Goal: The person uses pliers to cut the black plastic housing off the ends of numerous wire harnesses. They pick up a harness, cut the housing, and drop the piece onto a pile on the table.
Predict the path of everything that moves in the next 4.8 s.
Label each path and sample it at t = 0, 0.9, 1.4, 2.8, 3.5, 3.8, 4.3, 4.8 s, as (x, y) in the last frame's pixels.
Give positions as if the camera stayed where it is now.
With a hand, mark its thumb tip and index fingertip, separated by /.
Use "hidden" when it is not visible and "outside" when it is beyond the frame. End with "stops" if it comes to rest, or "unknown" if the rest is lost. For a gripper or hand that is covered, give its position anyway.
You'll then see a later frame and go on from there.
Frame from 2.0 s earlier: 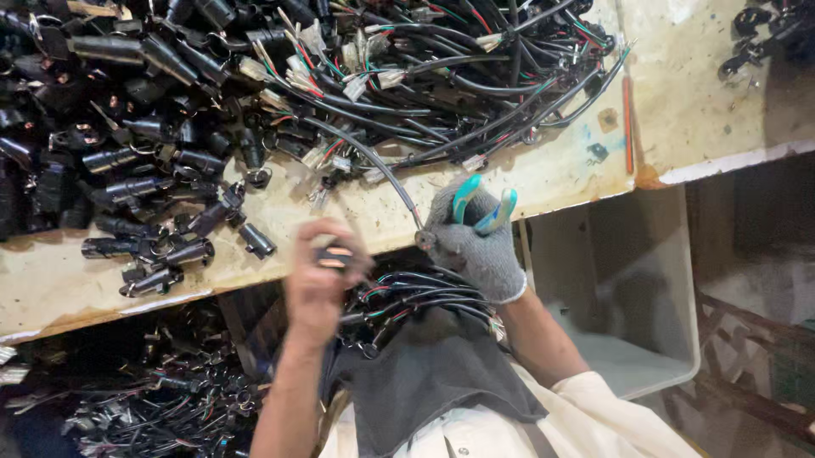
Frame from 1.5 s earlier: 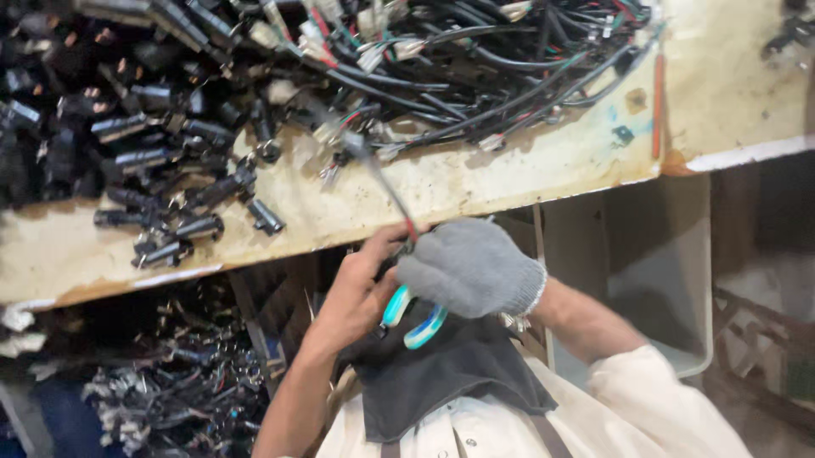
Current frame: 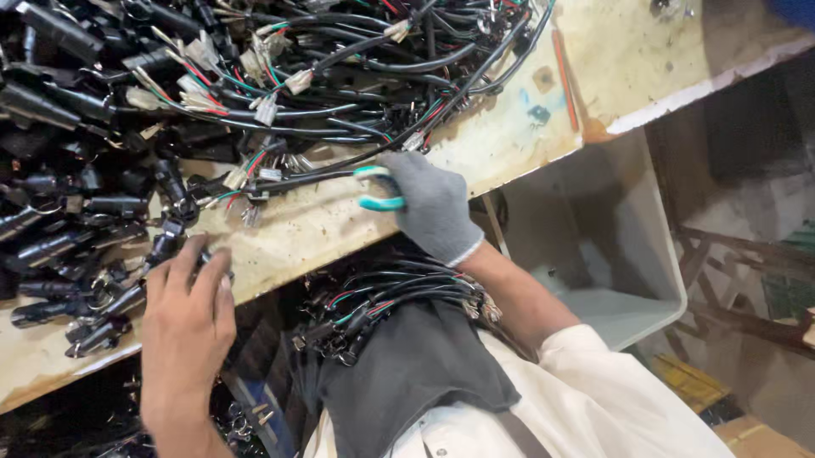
teal-handled pliers: (382, 188) (449, 189) (402, 248) (406, 312) outside (473, 10) (439, 32) (300, 307)
black ignition lock cylinder: (204, 258) (371, 279) (367, 280) (347, 291) (310, 247) (306, 254) (316, 254) (276, 272)
black wire harness with connector: (318, 177) (361, 204) (285, 258) (310, 242) (365, 105) hidden hidden hidden
black wire harness with connector: hidden hidden hidden hidden hidden hidden (363, 49) (381, 219)
left hand: (222, 283)/(222, 258) (375, 289)/(384, 261) (379, 284)/(374, 258) (347, 286)/(337, 269) (303, 231)/(308, 221) (301, 234)/(308, 224) (315, 236)/(319, 225) (253, 250)/(279, 239)
right hand: (376, 191)/(380, 165) (440, 195)/(427, 171) (377, 269)/(371, 252) (389, 332)/(382, 321) outside outside (436, 39)/outside (320, 257)/(310, 241)

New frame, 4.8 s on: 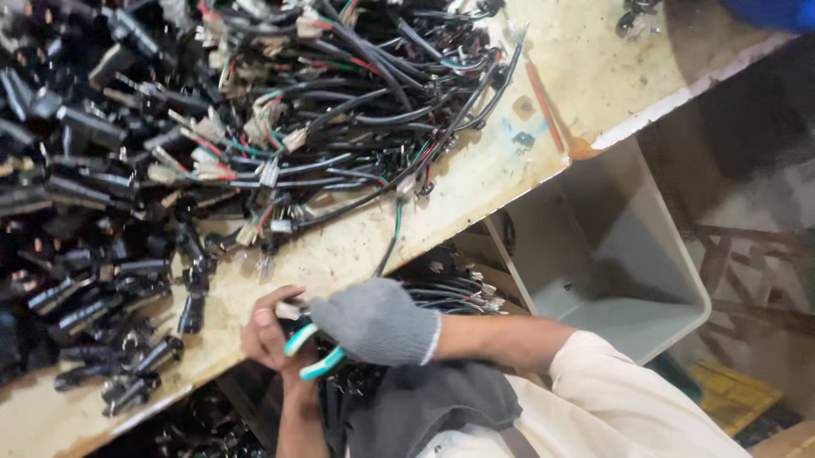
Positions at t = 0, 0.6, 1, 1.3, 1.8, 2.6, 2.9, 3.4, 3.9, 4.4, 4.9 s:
teal-handled pliers: (316, 350) (459, 186) (413, 262) (427, 260) (394, 249) (392, 234) (400, 229) (407, 276) (401, 270) (409, 281) (473, 252)
black ignition lock cylinder: (290, 318) (284, 305) (299, 297) (327, 282) (351, 314) (363, 305) (356, 301) (369, 307) (359, 309) (362, 306) (376, 321)
black wire harness with connector: (386, 257) (352, 239) (339, 274) (353, 279) (319, 271) (327, 259) (333, 249) (344, 371) (318, 291) (327, 278) (330, 345)
left hand: (268, 298)/(293, 285) (254, 303)/(270, 275) (272, 284)/(288, 268) (317, 260)/(317, 256) (330, 292)/(349, 295) (377, 296)/(383, 295) (364, 305)/(371, 286) (380, 296)/(379, 278) (372, 305)/(370, 289) (373, 301)/(367, 287) (376, 319)/(373, 298)
right hand: (331, 299)/(321, 285) (449, 177)/(432, 156) (417, 252)/(403, 228) (434, 251)/(407, 237) (393, 243)/(407, 234) (403, 229)/(407, 219) (412, 230)/(404, 210) (388, 297)/(384, 291) (382, 302)/(382, 292) (383, 303)/(383, 290) (423, 263)/(420, 276)

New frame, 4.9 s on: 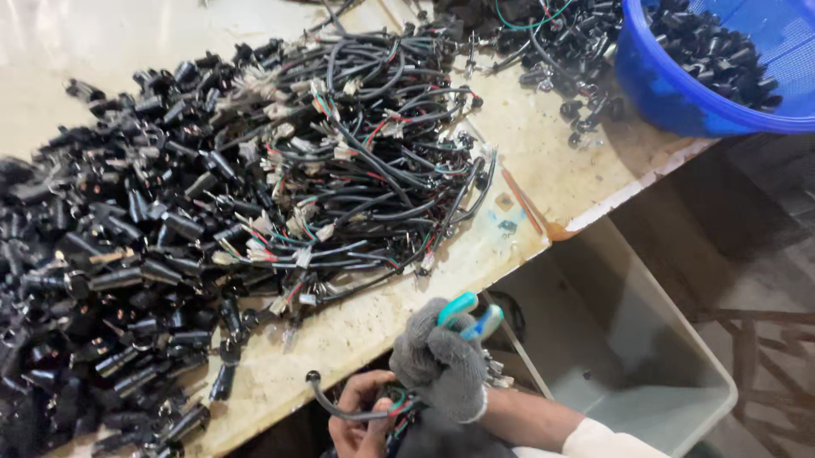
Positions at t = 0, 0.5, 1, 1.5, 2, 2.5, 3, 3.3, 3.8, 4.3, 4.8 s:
teal-handled pliers: (467, 318) (442, 228) (396, 287) (331, 347) (449, 323) (470, 330) (444, 330) (435, 281) (422, 418) (425, 372) (436, 339)
black ignition lock cylinder: hidden hidden (207, 374) (211, 390) (327, 405) (343, 408) (364, 394) (383, 380) stops
black wire harness with connector: hidden hidden hidden hidden (365, 322) (388, 331) (373, 321) (365, 284) (360, 291) (366, 281) (365, 276)
left hand: (389, 398)/(386, 378) (389, 440)/(396, 410) (234, 343)/(210, 337) (238, 381)/(198, 396) (330, 405)/(332, 396) (358, 397)/(358, 395) (378, 393)/(374, 379) (392, 388)/(392, 365) (399, 399)/(399, 370) (400, 390)/(392, 365) (393, 387)/(389, 363)
right hand: (426, 328)/(425, 341) (451, 228)/(442, 206) (398, 292)/(406, 266) (344, 339)/(336, 314) (449, 318)/(452, 291) (469, 320)/(449, 298) (455, 317)/(448, 308) (436, 296)/(433, 288) (418, 410)/(400, 388) (407, 384)/(407, 372) (413, 374)/(406, 356)

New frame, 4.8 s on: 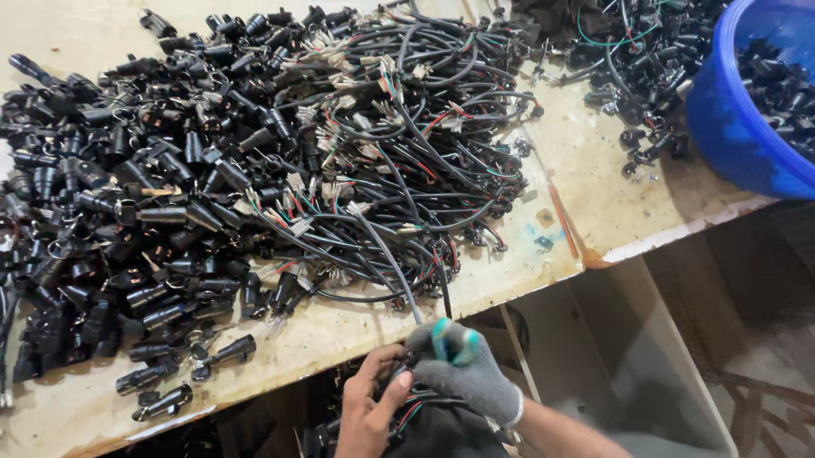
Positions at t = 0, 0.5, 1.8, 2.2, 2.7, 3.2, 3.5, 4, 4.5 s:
teal-handled pliers: (453, 341) (437, 372) (501, 324) (483, 288) (410, 326) (460, 315) (374, 293) (474, 307) (468, 300)
black ignition lock cylinder: (397, 370) (388, 370) (397, 393) (408, 387) hidden hidden hidden hidden hidden
black wire harness with connector: (393, 263) (395, 283) (405, 296) (400, 289) (473, 387) hidden hidden hidden hidden
black ignition lock cylinder: (234, 350) (234, 350) (234, 350) (234, 350) (234, 350) (234, 350) (232, 335) (234, 340) (387, 375)
left hand: (400, 378)/(399, 354) (394, 379)/(393, 352) (403, 403)/(402, 380) (424, 389)/(420, 374) (445, 420)/(476, 388) (293, 369)/(277, 344) (264, 320)/(242, 306) (241, 344)/(224, 325) (399, 377)/(401, 374)
right hand: (424, 370)/(420, 351) (398, 375)/(403, 354) (492, 331)/(465, 333) (472, 295)/(455, 305) (420, 314)/(421, 297) (458, 291)/(452, 259) (379, 282)/(365, 251) (475, 300)/(473, 271) (471, 295)/(471, 275)

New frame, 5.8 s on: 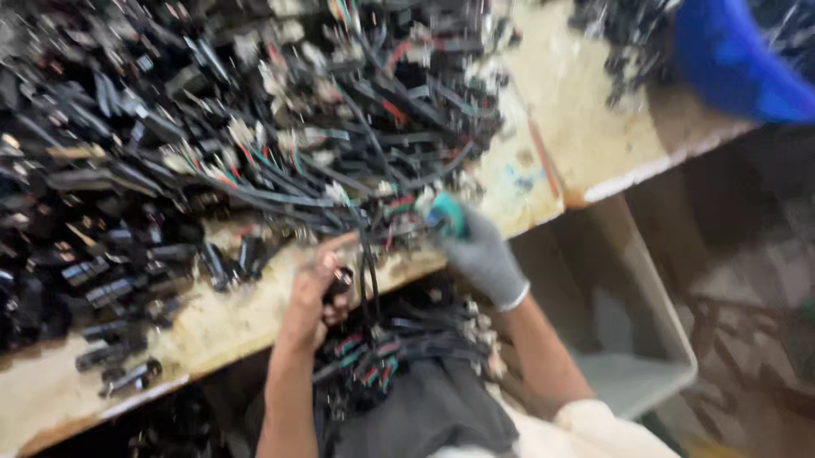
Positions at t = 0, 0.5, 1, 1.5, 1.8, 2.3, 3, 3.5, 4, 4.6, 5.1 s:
teal-handled pliers: (442, 216) (484, 222) (446, 241) (415, 287) (422, 280) (413, 282) (454, 220) (403, 312) (503, 248) (471, 202) (379, 254)
black ignition lock cylinder: (337, 282) (341, 293) (336, 294) (379, 325) (372, 322) (375, 318) (351, 298) (374, 302) (380, 307) hidden hidden
black wire harness with connector: hidden (404, 186) (394, 185) (371, 214) (368, 211) (365, 209) hidden hidden hidden hidden hidden
black wire harness with connector: hidden hidden hidden hidden hidden hidden hidden (343, 267) (357, 241) (396, 261) hidden
left hand: (324, 258)/(347, 244) (338, 278)/(348, 266) (337, 284)/(345, 270) (396, 328)/(381, 294) (389, 319)/(381, 295) (388, 325)/(376, 293) (359, 295)/(360, 278) (385, 291)/(380, 275) (380, 309)/(387, 293) (431, 354)/(437, 312) (369, 342)/(359, 319)
right hand: (430, 236)/(433, 199) (501, 238)/(485, 190) (439, 245)/(460, 208) (391, 316)/(385, 291) (395, 303)/(393, 294) (387, 321)/(384, 293) (446, 243)/(445, 236) (389, 302)/(387, 291) (461, 253)/(444, 254) (442, 216)/(437, 211) (385, 261)/(383, 229)

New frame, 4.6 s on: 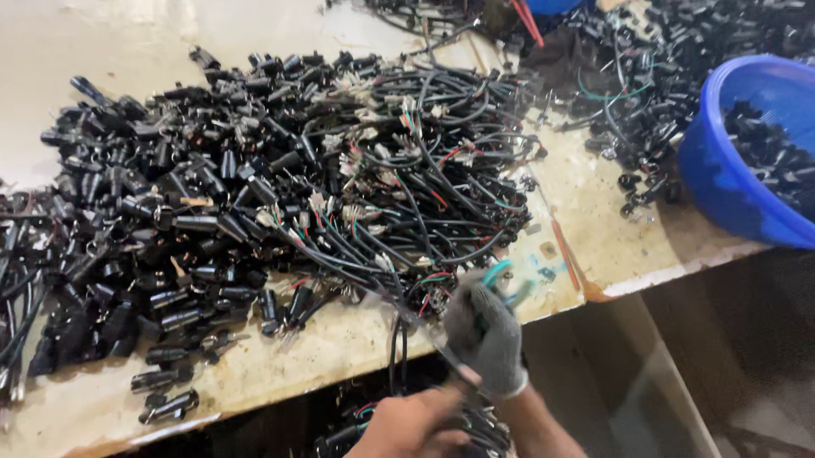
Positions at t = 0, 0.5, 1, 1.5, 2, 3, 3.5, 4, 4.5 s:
teal-handled pliers: (502, 285) (412, 324) (388, 351) (471, 282) (449, 325) (460, 317) (438, 394) (454, 393) (527, 372)
black ignition lock cylinder: (269, 310) (269, 310) (274, 327) (278, 329) (319, 386) (401, 398) (398, 395) (398, 400) (415, 419)
black wire harness with connector: hidden hidden hidden hidden hidden (399, 279) (349, 351) (359, 348) (352, 388)
left hand: (451, 435)/(461, 389) (393, 410)/(386, 385) (279, 342)/(261, 331) (288, 339)/(264, 324) (310, 407)/(319, 364) (414, 401)/(417, 382) (404, 394)/(414, 391) (405, 396)/(408, 384) (417, 426)/(420, 405)
right hand: (475, 294)/(471, 290) (416, 332)/(419, 301) (400, 350)/(400, 322) (449, 285)/(453, 272) (440, 340)/(455, 310) (445, 342)/(449, 328) (415, 400)/(416, 385) (411, 402)/(411, 380) (497, 379)/(487, 387)

